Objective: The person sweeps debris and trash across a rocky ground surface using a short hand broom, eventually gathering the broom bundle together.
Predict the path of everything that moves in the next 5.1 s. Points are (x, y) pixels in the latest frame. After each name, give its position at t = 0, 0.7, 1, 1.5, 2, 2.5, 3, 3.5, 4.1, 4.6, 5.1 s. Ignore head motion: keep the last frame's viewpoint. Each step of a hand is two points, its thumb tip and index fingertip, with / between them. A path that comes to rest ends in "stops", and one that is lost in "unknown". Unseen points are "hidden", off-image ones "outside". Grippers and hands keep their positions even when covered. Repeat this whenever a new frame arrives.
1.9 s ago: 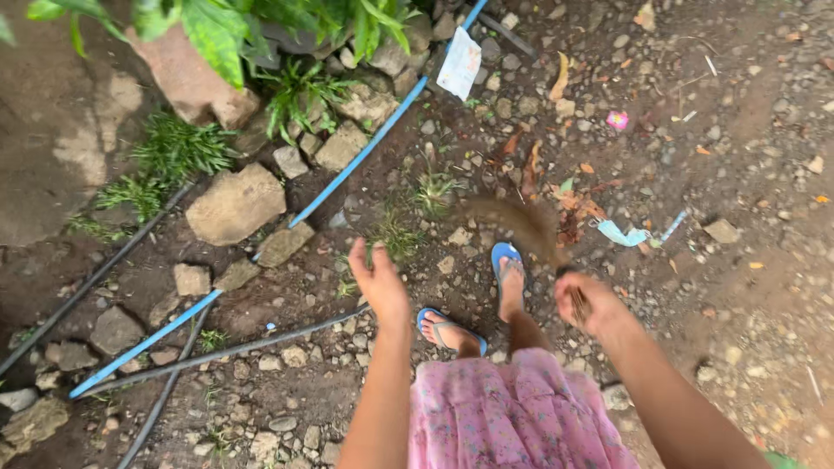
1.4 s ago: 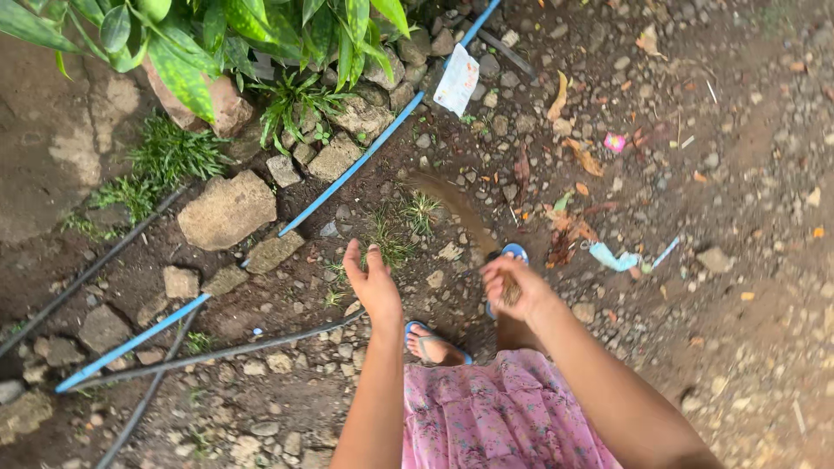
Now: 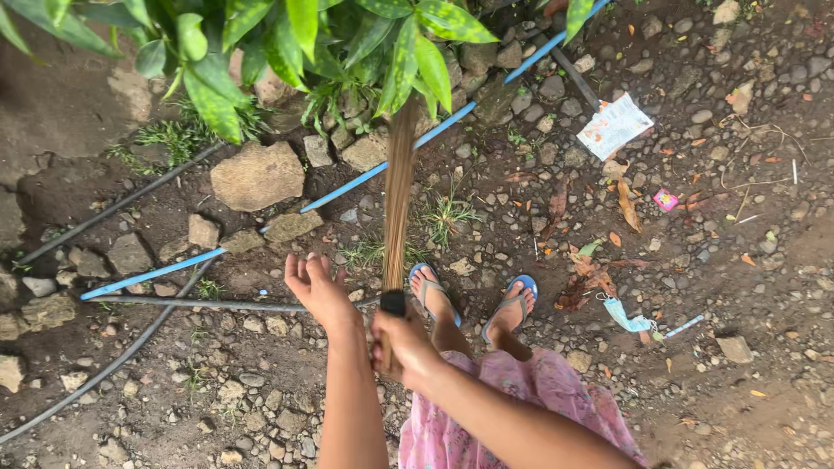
short stick broom: (396, 228) (441, 200) (392, 212) (408, 225) (382, 238) (411, 222) (428, 218) (446, 213) (571, 143) (508, 150) (529, 121)
left hand: (312, 257)/(291, 254) (387, 262)/(381, 245) (351, 267)/(337, 253) (338, 275)/(321, 261) (326, 276)/(310, 259) (347, 259)/(328, 244) (358, 260)/(338, 244) (379, 258)/(360, 241) (407, 244)/(388, 225) (437, 230)/(418, 207) (468, 226)/(449, 202)
right hand: (375, 321)/(383, 311) (411, 292)/(416, 300) (392, 266)/(398, 270) (388, 322)/(396, 316) (383, 323)/(389, 320) (419, 289)/(425, 291) (424, 283)/(429, 282) (447, 284)/(450, 282) (528, 225)/(530, 223) (502, 234)/(503, 235) (528, 195)/(529, 192)

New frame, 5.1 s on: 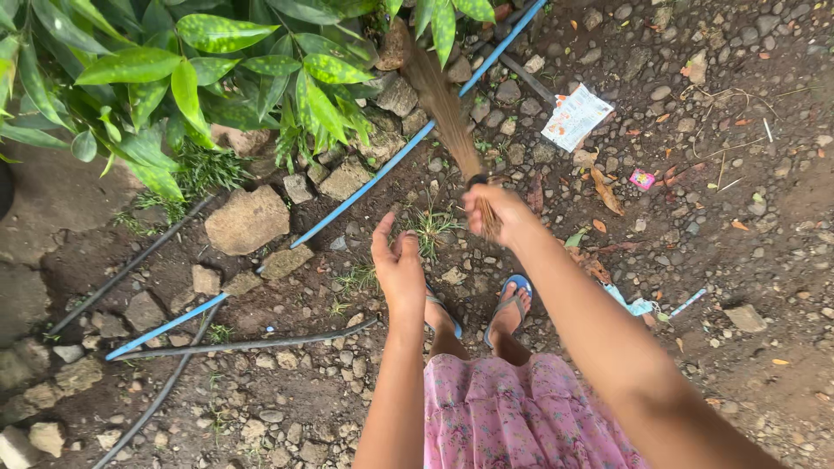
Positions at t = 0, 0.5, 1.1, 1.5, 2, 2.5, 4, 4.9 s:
short stick broom: (453, 133) (471, 145) (464, 146) (551, 60) (537, 24) (509, 32) (533, 39) outside
left hand: (409, 239)/(391, 219) (419, 220)/(400, 198) (396, 172)/(384, 154) (421, 142)/(406, 133) (428, 104)/(413, 102) (429, 77)/(420, 60) (428, 56)/(435, 29) outside
right hand: (467, 201)/(470, 197) (474, 217)/(479, 220) (454, 210)/(459, 208) (493, 168)/(496, 171) (480, 105)/(480, 107) (443, 97)/(442, 102) (518, 108)/(517, 113) (592, 33)/(598, 30)

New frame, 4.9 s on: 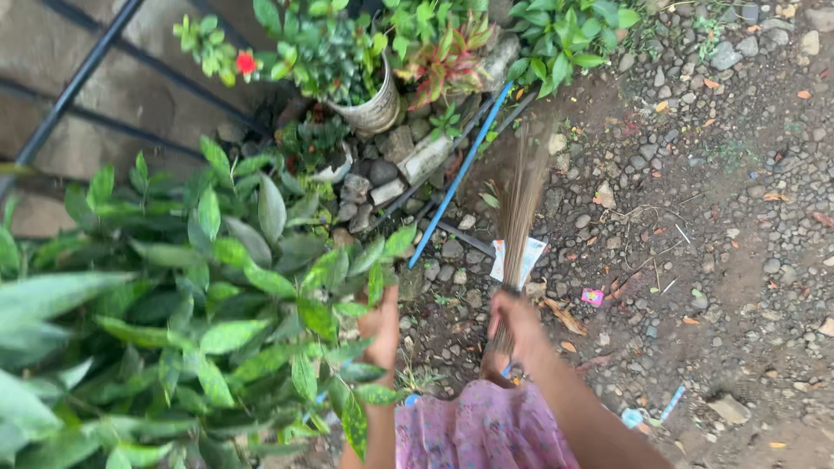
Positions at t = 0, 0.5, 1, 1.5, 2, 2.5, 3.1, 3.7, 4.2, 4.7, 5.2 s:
short stick broom: (517, 234) (556, 203) (547, 215) (552, 235) (458, 338) (477, 341) outside (484, 422) (521, 413) outside outside
white wrapper with orange and green print: (519, 262) (519, 262) (519, 262) (519, 262) (519, 262) (519, 262) (519, 262) (588, 228) (591, 214) stops
small green leafy sprig: (491, 198) (491, 198) (507, 198) (630, 164) (669, 158) stops
long yellow dry leaf: hidden hidden hidden hidden hidden hidden hidden (529, 303) (529, 303) (765, 346) (777, 244)
reddish-brown dry leaf: (504, 344) (504, 344) (504, 344) (504, 344) (504, 344) (504, 344) (504, 344) (504, 344) (504, 344) (504, 344) (701, 257)
left hand: (391, 283)/(369, 277) (409, 279)/(396, 264) (428, 269)/(415, 251) (406, 276)/(391, 261) (409, 283)/(395, 267) (395, 319)/(382, 302) (397, 396)/(386, 376) (431, 417)/(419, 395) (463, 447)/(451, 426) (473, 461)/(459, 439) outside/(461, 457)
right hand: (491, 302)/(494, 300) (513, 303)/(521, 296) (517, 298)/(533, 281) (515, 323)/(518, 324) (451, 396)/(448, 400) (463, 374)/(460, 378) outside outside/(493, 468) (537, 455)/(541, 462) outside outside

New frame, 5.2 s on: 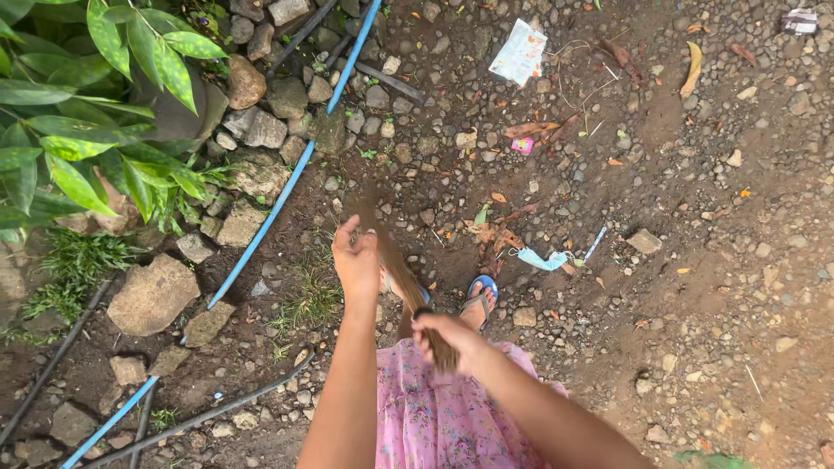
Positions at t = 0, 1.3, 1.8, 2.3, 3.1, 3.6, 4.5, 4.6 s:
short stick broom: (405, 284) (545, 204) (549, 114) (514, 102) (514, 36) outside outside outside
left hand: (371, 237)/(359, 221) (449, 219)/(427, 199) (583, 151)/(559, 117) (719, 99)/(719, 44) outside outside outside outside
right hand: (419, 324)/(423, 325) (524, 286)/(530, 280) (521, 198)/(527, 190) (519, 149)/(524, 165) (487, 94)/(500, 92) (437, 40)/(463, 32) outside outside

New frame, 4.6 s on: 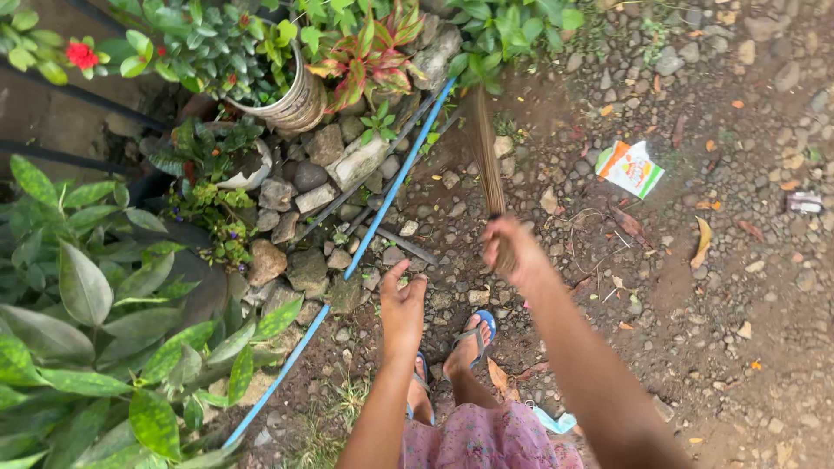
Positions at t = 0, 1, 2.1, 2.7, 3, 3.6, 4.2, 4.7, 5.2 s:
short stick broom: (490, 176) (422, 324) (411, 316) (457, 307) (543, 245) (478, 268) (535, 250) (521, 221) (489, 284)
left hand: (420, 280)/(406, 265) (353, 288)/(336, 274) (332, 291)/(311, 275) (351, 290)/(334, 275) (359, 287)/(345, 270) (376, 286)/(362, 272) (391, 289)/(377, 272) (396, 267)/(380, 251) (379, 263)/(362, 247)
right hand: (489, 224)/(494, 211) (442, 406)/(440, 395) (420, 403)/(418, 390) (455, 370)/(457, 365) (496, 341)/(505, 338) (479, 334)/(482, 331) (527, 296)/(526, 296) (492, 303)/(500, 301) (490, 345)/(489, 337)

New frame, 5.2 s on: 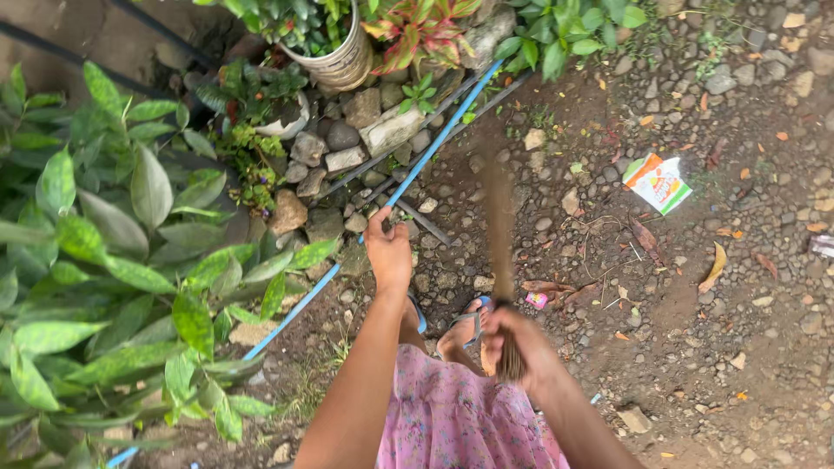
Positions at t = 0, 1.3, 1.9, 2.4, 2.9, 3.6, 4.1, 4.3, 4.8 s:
short stick broom: (502, 261) (629, 197) (584, 173) (610, 144) (723, 104) (704, 142) (765, 148) (713, 140) (650, 88)
left hand: (400, 223)/(386, 206) (419, 212)/(404, 195) (485, 217)/(468, 204) (531, 208)/(511, 195) (522, 209)/(503, 196) (524, 217)/(505, 205) (490, 236)/(472, 227) (484, 231)/(466, 223) (466, 199)/(469, 198)
right hand: (492, 317)/(492, 309) (581, 247)/(586, 245) (612, 220)/(610, 220) (643, 183)/(641, 184) (683, 141)/(688, 144) (672, 195)/(679, 188) (678, 187)/(674, 204) (656, 191)/(655, 205) (593, 159)/(593, 167)

